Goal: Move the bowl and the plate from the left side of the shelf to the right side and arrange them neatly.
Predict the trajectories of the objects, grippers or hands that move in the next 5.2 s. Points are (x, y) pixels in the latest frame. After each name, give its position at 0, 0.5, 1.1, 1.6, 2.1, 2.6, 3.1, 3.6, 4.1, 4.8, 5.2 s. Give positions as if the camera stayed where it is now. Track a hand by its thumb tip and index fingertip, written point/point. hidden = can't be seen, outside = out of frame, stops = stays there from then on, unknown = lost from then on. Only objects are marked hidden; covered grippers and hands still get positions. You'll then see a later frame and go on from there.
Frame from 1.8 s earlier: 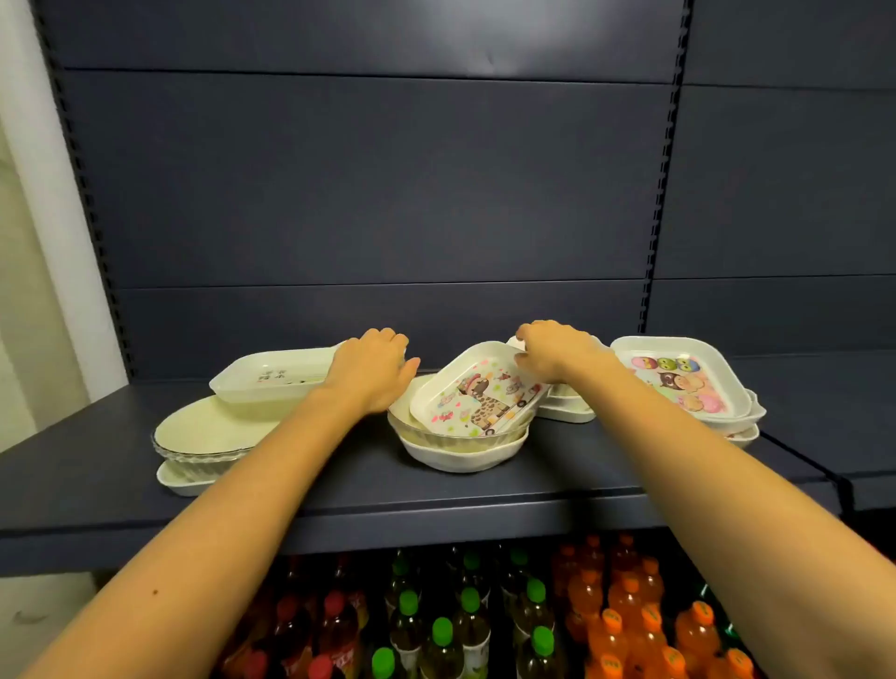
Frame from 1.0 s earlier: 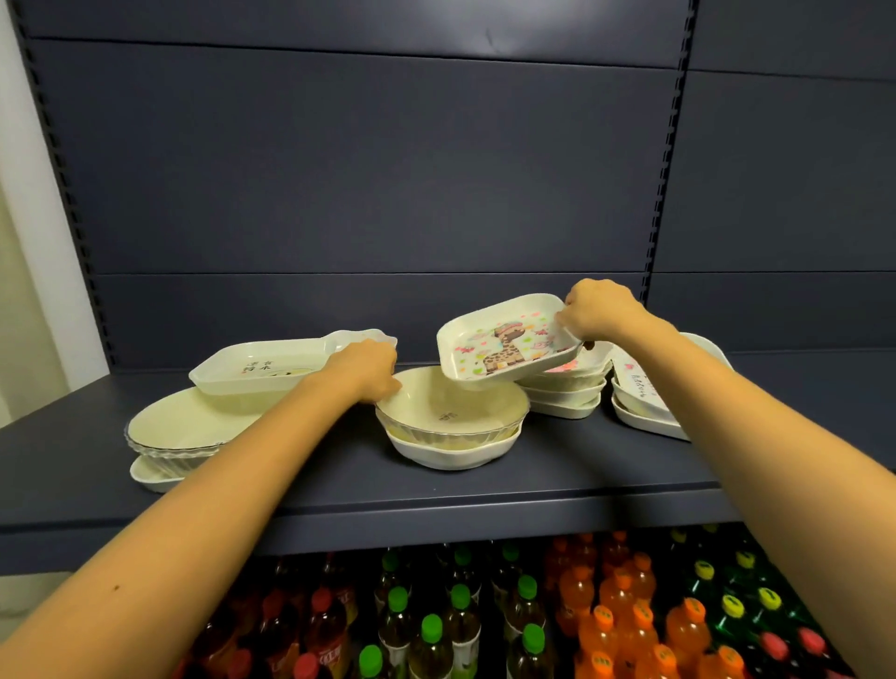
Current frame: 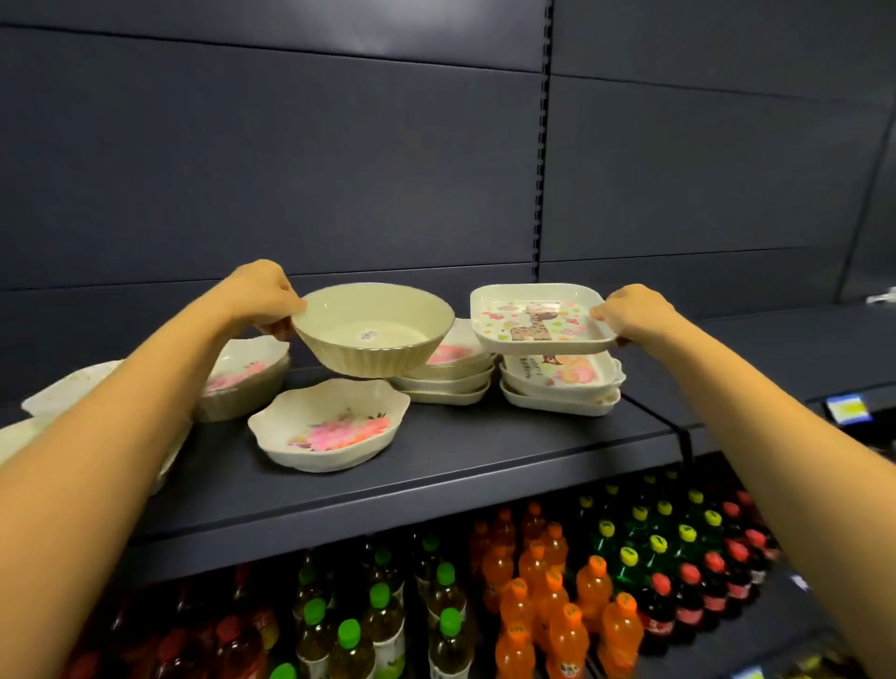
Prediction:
square plate with giraffe print: (542, 319) (782, 346) outside outside (830, 330) (820, 338) stops
cream ribbed oval bowl: (372, 328) (589, 337) (749, 346) (756, 342) (747, 341) stops
square plate with Easter owl print: (560, 371) (560, 371) (560, 371) (560, 371) (560, 371) (560, 371) (560, 371) (560, 371) (560, 371) (560, 371) (559, 346)
left hand: (298, 310)/(299, 327) (513, 321)/(514, 343) (679, 332)/(681, 350) (688, 335)/(708, 348) (702, 319)/(678, 319) (747, 313)/(712, 304) (737, 343)/(697, 328) (675, 396)/(619, 388) (560, 413)/(506, 405) (445, 340)/(416, 340) (405, 327)/(381, 337)
right hand: (600, 315)/(603, 333) (843, 341)/(856, 358) outside outside (863, 318)/(861, 327) (841, 303)/(834, 300) (778, 320)/(744, 302) (707, 353)/(671, 331) (622, 351)/(590, 333) (584, 330)/(587, 318) (584, 314)/(594, 326)

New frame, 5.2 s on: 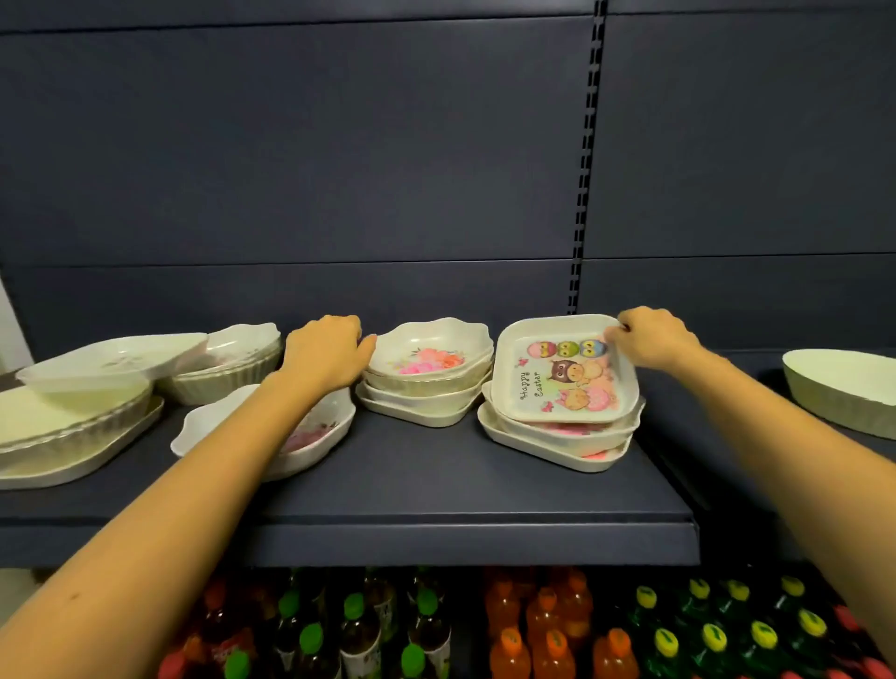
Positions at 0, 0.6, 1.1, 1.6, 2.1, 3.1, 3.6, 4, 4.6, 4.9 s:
square plate with Easter owl print: (563, 368) (575, 359) (575, 370) (699, 385) outside outside outside outside outside outside
scalloped bowl with pink flowers: (428, 353) (427, 352) (417, 349) (478, 311) (740, 371) (773, 405) stops
left hand: (371, 328)/(351, 336) (361, 353)/(348, 349) (361, 321)/(339, 330) (406, 285)/(388, 302) (622, 345)/(625, 362) (673, 389)/(698, 398) (748, 325)/(718, 335) (845, 320)/(806, 324) (887, 358)/(833, 354) (854, 394)/(787, 395)
right hand: (612, 330)/(622, 347) (657, 339)/(650, 357) (673, 362)/(665, 381) (818, 375)/(801, 393) outside outside outside outside outside outside/(871, 345)

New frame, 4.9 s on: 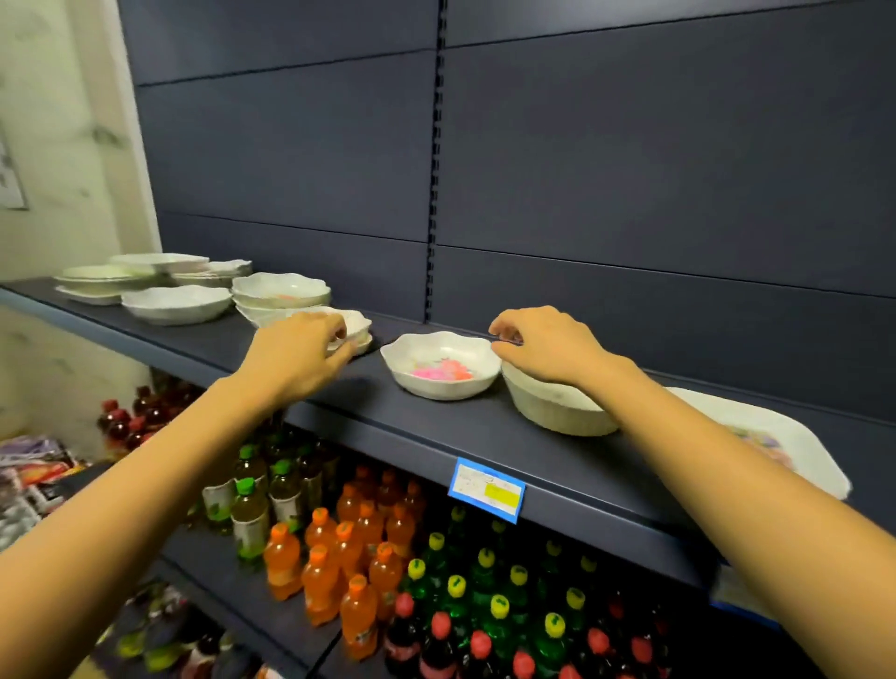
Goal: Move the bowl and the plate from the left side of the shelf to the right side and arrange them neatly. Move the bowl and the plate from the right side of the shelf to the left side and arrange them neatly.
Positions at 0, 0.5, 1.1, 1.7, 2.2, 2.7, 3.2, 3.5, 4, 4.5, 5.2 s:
scalloped bowl with pink flowers: (343, 325) (343, 325) (343, 325) (332, 336) (334, 306) (331, 330) (390, 343) (460, 338) (490, 334) (438, 346) (448, 360)
square plate with pink cartoon print: (318, 355) (318, 355) (318, 355) (318, 355) (318, 355) (329, 347) (358, 328) (389, 319) (385, 311) (360, 299) (544, 321)
left hand: (358, 329)/(341, 327) (192, 331)/(186, 321) (215, 319)/(214, 321) (256, 310)/(255, 317) (270, 312)/(266, 319) (261, 322)/(246, 331) (270, 295)/(250, 316) (292, 292)/(280, 316) (286, 284)/(272, 308) (260, 277)/(252, 300) (432, 300)/(427, 328)
right hand: (493, 338)/(488, 326) (318, 337)/(326, 325) (339, 321)/(359, 324) (363, 333)/(356, 342) (364, 303)/(349, 319) (360, 328)/(343, 349) (426, 350)/(416, 373) (520, 354)/(501, 373) (546, 344)/(527, 365) (488, 355)/(472, 358) (691, 376)/(686, 378)

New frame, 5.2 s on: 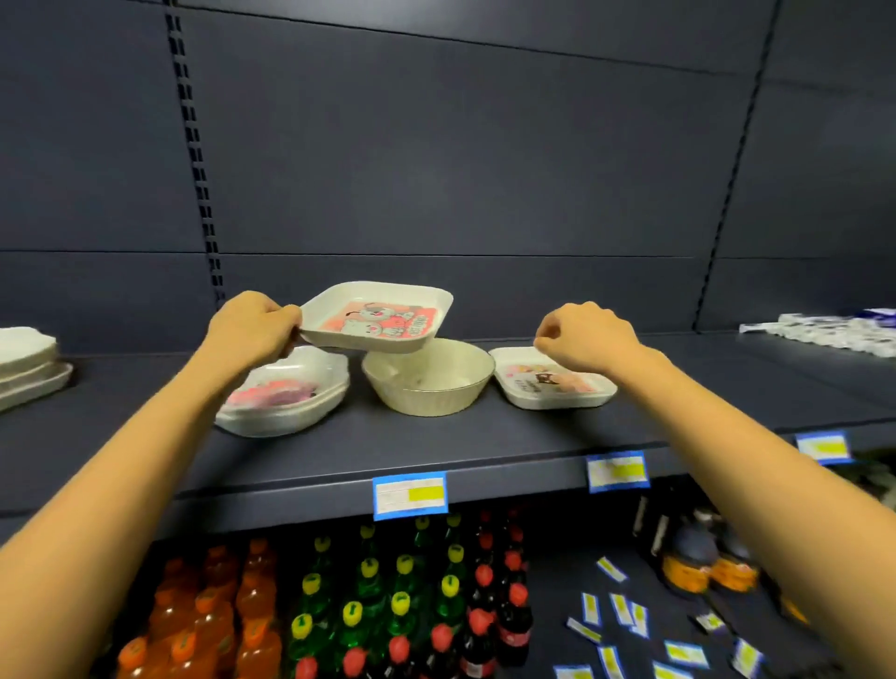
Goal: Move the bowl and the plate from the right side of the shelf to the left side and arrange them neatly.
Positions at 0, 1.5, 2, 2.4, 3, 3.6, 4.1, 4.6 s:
square plate with pink cartoon print: (375, 316) (558, 368) stops
scalloped bowl with multicolored bouquet: (21, 349) (21, 349) (21, 349) (21, 349) (21, 349) outside (3, 318) (60, 329)
left hand: (289, 319)/(291, 353) (321, 348)/(299, 349) outside outside outside outside outside outside
right hand: (541, 334)/(532, 336) (452, 343)/(437, 344) (113, 410)/(116, 396) outside outside/(29, 338) (40, 357)/(35, 351) (60, 301)/(39, 311) (100, 321)/(106, 342)

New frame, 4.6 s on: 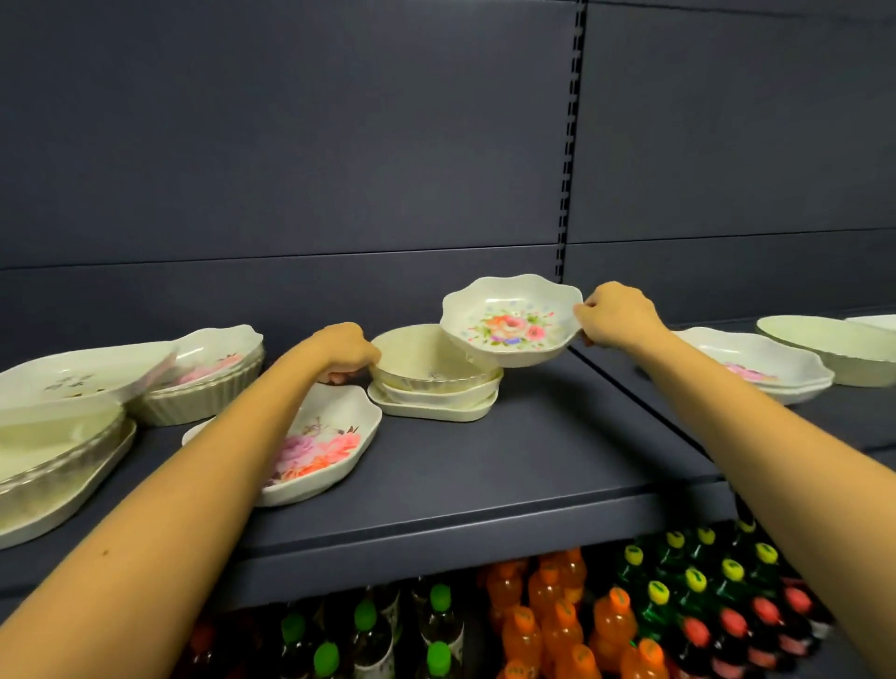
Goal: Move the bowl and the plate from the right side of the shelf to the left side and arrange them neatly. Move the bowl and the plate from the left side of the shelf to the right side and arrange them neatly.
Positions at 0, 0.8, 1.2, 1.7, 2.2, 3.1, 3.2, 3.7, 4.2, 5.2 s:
scalloped bowl with multicolored bouquet: (511, 321) (723, 312) (750, 343) (735, 354) stops
cream ribbed oval bowl: (433, 358) (527, 301) (611, 316) (701, 305) (843, 306) (849, 342) stops
scalloped bowl with pink flowers: (435, 395) (435, 395) (435, 395) (435, 395) (435, 395) (435, 395) (435, 395) (435, 395) (435, 395) (436, 374)
left hand: (365, 363)/(354, 373) (451, 284)/(452, 302) (531, 304)/(541, 328) (621, 287)/(635, 309) (765, 297)/(796, 310) (802, 287)/(769, 287) (793, 291)/(756, 293) (640, 360)/(590, 367) (444, 449)/(392, 450) (372, 351)/(349, 352)
right hand: (584, 310)/(582, 330) (818, 320)/(810, 350) (825, 343)/(836, 361) (824, 320)/(810, 328) outside outside/(884, 295) (888, 297)/(854, 296) (734, 341)/(696, 331) (569, 395)/(539, 381) (494, 359)/(502, 361)

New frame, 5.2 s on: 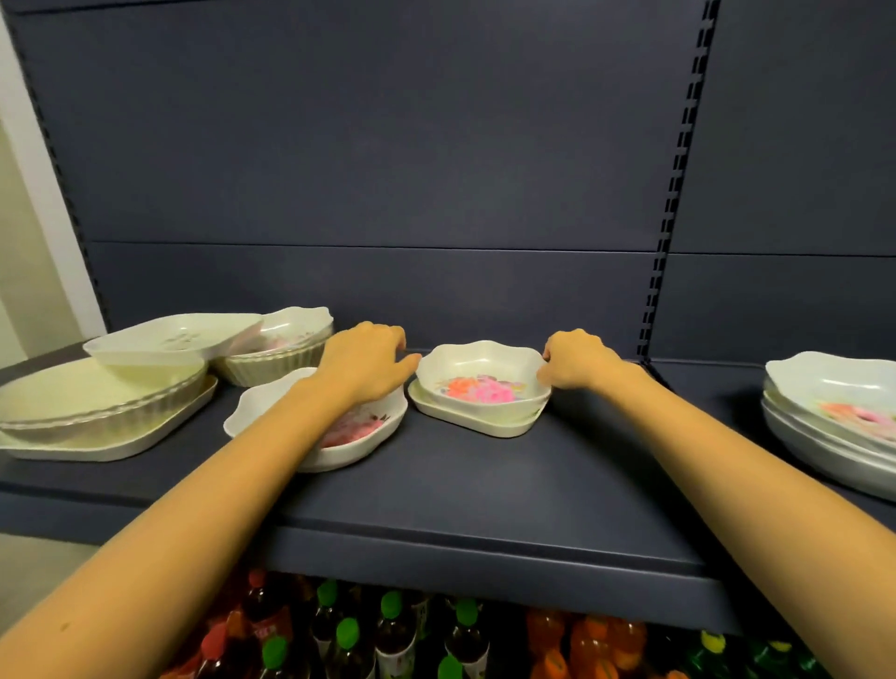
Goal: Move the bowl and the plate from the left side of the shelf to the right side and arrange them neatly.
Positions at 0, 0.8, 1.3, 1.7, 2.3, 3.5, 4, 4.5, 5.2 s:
scalloped bowl with pink flowers: (483, 379) (554, 345) (589, 367) (745, 359) outside outside stops
square plate with green leaf print: (479, 416) (479, 393) (476, 366) (538, 326) (733, 390) outside outside outside outside
left hand: (417, 346)/(398, 343) (425, 379)/(423, 368) (426, 340)/(439, 339) (479, 314)/(495, 305) (624, 364)/(634, 351) (865, 306)/(878, 295) outside outside outside
right hand: (551, 373)/(558, 376) (639, 336)/(643, 345) (691, 357)/(692, 369) outside outside outside outside outside outside

